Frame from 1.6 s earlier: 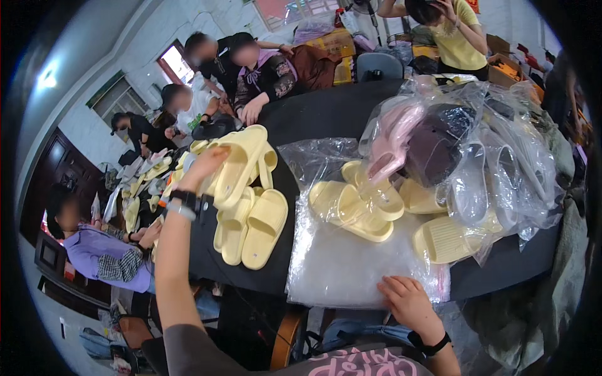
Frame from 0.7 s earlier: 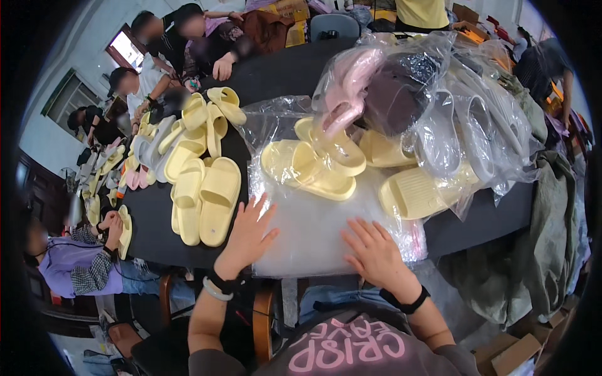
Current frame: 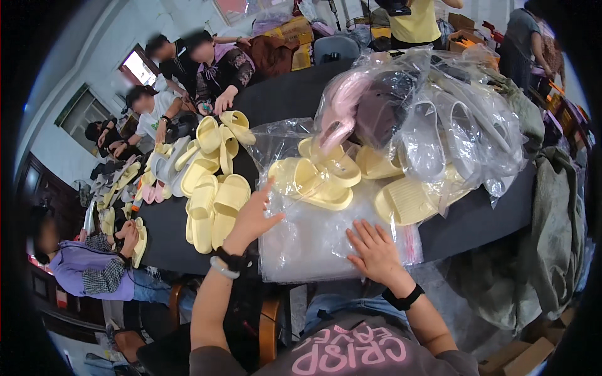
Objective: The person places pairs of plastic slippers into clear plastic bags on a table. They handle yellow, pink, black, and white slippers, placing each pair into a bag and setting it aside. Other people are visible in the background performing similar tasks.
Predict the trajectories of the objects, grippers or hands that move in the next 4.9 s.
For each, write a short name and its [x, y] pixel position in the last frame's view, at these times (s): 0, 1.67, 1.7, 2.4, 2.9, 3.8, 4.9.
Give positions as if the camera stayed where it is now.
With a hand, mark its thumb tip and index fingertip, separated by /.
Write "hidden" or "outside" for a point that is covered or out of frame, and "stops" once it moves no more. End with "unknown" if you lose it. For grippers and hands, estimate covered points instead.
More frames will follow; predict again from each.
pair of yellow ribbed slippers: [315, 176] [327, 230] [327, 231] [308, 238] [365, 223] [440, 272] [331, 235]
clear plastic bag: [299, 160] [290, 239] [292, 239] [277, 244] [277, 236] [321, 233] [320, 212]
left hand: [283, 212]/[274, 181] [272, 282]/[257, 262] [272, 282]/[258, 263] [271, 291]/[268, 276] [272, 282]/[270, 267] [325, 271]/[330, 252] [310, 282]/[299, 258]
right hand: [350, 257]/[350, 231] [380, 234]/[382, 214] [378, 238]/[380, 218] [329, 252]/[314, 232] [376, 242]/[371, 227] [386, 271]/[385, 253] [326, 237]/[334, 230]

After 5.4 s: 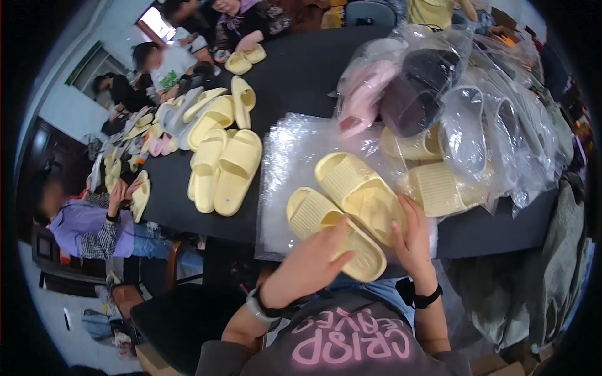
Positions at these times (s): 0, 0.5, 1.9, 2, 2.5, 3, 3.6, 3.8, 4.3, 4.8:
pair of yellow ribbed slippers: [348, 214] [292, 205] [175, 185] stops
clear plastic bag: [334, 188] [334, 188] [334, 188] [334, 188] [334, 188] [334, 188] [334, 188] [344, 208] [359, 207] [355, 209]
stack of clear plastic bags: [339, 188] [339, 188] [339, 188] [339, 188] [339, 188] [339, 188] [339, 188] [348, 192] [352, 194] [347, 196]
bagged yellow slippers: [444, 188] [444, 188] [444, 188] [447, 189] [453, 156] [473, 154] stops
left hand: [351, 251]/[348, 218] [294, 218]/[284, 203] [298, 224]/[300, 202] [302, 225]/[302, 198] [321, 232]/[318, 202] [325, 232]/[322, 201] [309, 219]/[301, 190] [273, 210]/[259, 194] [276, 204]/[275, 193] [273, 201]/[278, 209]
right hand: [394, 223]/[403, 197] [382, 232]/[385, 212] [411, 229]/[411, 213] [423, 227]/[425, 204] [439, 181]/[439, 147] [458, 184]/[467, 158] [423, 220]/[450, 197] [423, 228]/[447, 204] [425, 232]/[445, 207] [425, 235]/[441, 207]

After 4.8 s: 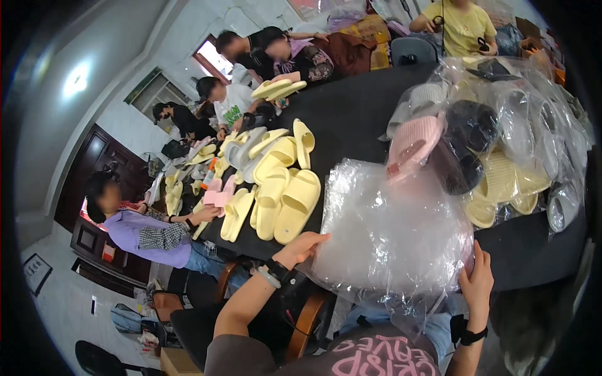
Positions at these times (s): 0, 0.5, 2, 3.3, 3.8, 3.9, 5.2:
clear plastic bag: [395, 243] [393, 241] [378, 261] [384, 249] stops
stack of clear plastic bags: [393, 233] [393, 233] [378, 257] [381, 250] stops
left hand: [327, 235]/[331, 243] [334, 240]/[333, 232] [315, 269]/[319, 266] [338, 265]/[335, 231] [346, 271]/[342, 232] [345, 272]/[341, 232] [388, 268]/[377, 238]
right hand: [463, 269]/[478, 242] [464, 267]/[478, 242] [454, 265]/[461, 216] [449, 269]/[469, 238] [417, 263]/[407, 237] [419, 257]/[420, 225] [410, 288]/[413, 248]

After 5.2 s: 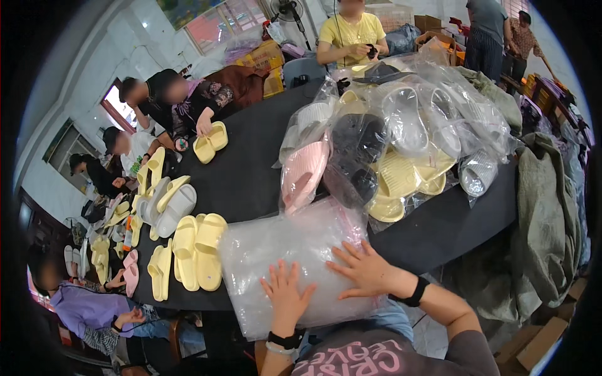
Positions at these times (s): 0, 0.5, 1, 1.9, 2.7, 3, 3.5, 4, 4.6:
pair of pink slippers: [304, 176] [303, 180] [231, 191] [281, 272] [282, 270] [275, 268] [278, 279] [264, 281] [280, 277]
clear plastic bag: [304, 176] [304, 180] [234, 191] [290, 270] [300, 267] [294, 267] [292, 275] [290, 278] [296, 274]
left hand: [315, 287]/[294, 263] [322, 287]/[298, 263] [320, 285]/[297, 264] [256, 301]/[245, 284] [261, 305]/[249, 290] [216, 307]/[235, 294] [247, 315]/[233, 295] [240, 309]/[232, 294] [258, 294]/[247, 278]
right hand: [342, 298]/[330, 262] [331, 171]/[302, 154] [278, 190]/[247, 171] [337, 322]/[318, 304] [370, 299]/[381, 298] [379, 284]/[385, 287] [364, 259]/[361, 258] [345, 281]/[337, 281] [308, 289]/[299, 281]

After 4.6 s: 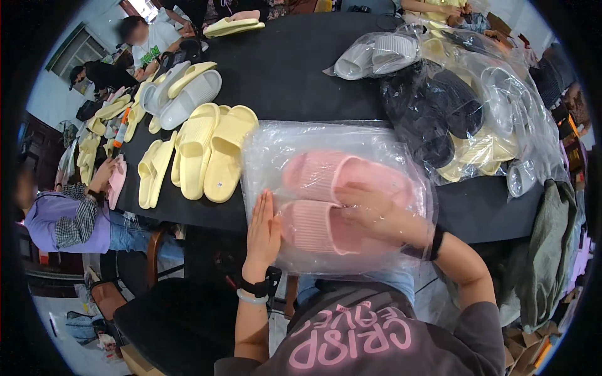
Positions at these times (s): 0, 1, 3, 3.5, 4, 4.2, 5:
pair of pink slippers: [340, 202] [346, 206] [137, 162] [153, 158] stops
pair of black slippers: [435, 113] [435, 113] [435, 113] [435, 113] [438, 112] [443, 100] [369, 200]
clear plastic bag: [431, 113] [431, 113] [431, 113] [431, 113] [435, 113] [443, 103] [374, 201]
left hand: [277, 216]/[267, 193] [304, 223]/[289, 197] [149, 154]/[144, 147] [337, 231]/[330, 200] [341, 230]/[331, 198] [343, 229]/[333, 197] [328, 231]/[321, 202]
right hand: [346, 224]/[337, 212] [354, 239]/[350, 215] [391, 230]/[403, 205] [423, 215]/[425, 182] [465, 123]/[460, 117] [481, 96]/[482, 86] [339, 294]/[324, 264]

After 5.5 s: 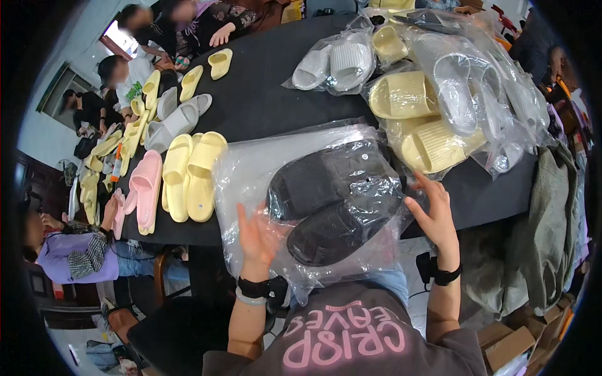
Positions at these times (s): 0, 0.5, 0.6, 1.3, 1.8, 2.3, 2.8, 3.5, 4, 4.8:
pair of black slippers: [334, 202] [330, 199] [315, 196] [314, 197] [303, 208] [306, 208] [315, 206] [318, 205] [315, 202] [334, 205]
clear plastic bag: [331, 209] [326, 203] [312, 200] [304, 204] [298, 210] [298, 208] [306, 208] [311, 207] [309, 203] [313, 206]
left hand: [251, 203]/[273, 193] [236, 197]/[253, 184] [224, 190]/[242, 178] [246, 256]/[229, 236] [228, 252]/[211, 232] [239, 247]/[218, 230] [252, 239]/[233, 219] [262, 220]/[248, 200] [262, 218]/[255, 198] [239, 218]/[232, 201]
right hand: [408, 200]/[419, 171] [432, 173]/[430, 177] [436, 186]/[432, 188] [384, 223]/[394, 219] [390, 241]/[383, 241] [363, 191]/[368, 167] [388, 173]/[383, 174] [380, 204]/[376, 201] [321, 223]/[315, 215] [350, 234]/[343, 225]

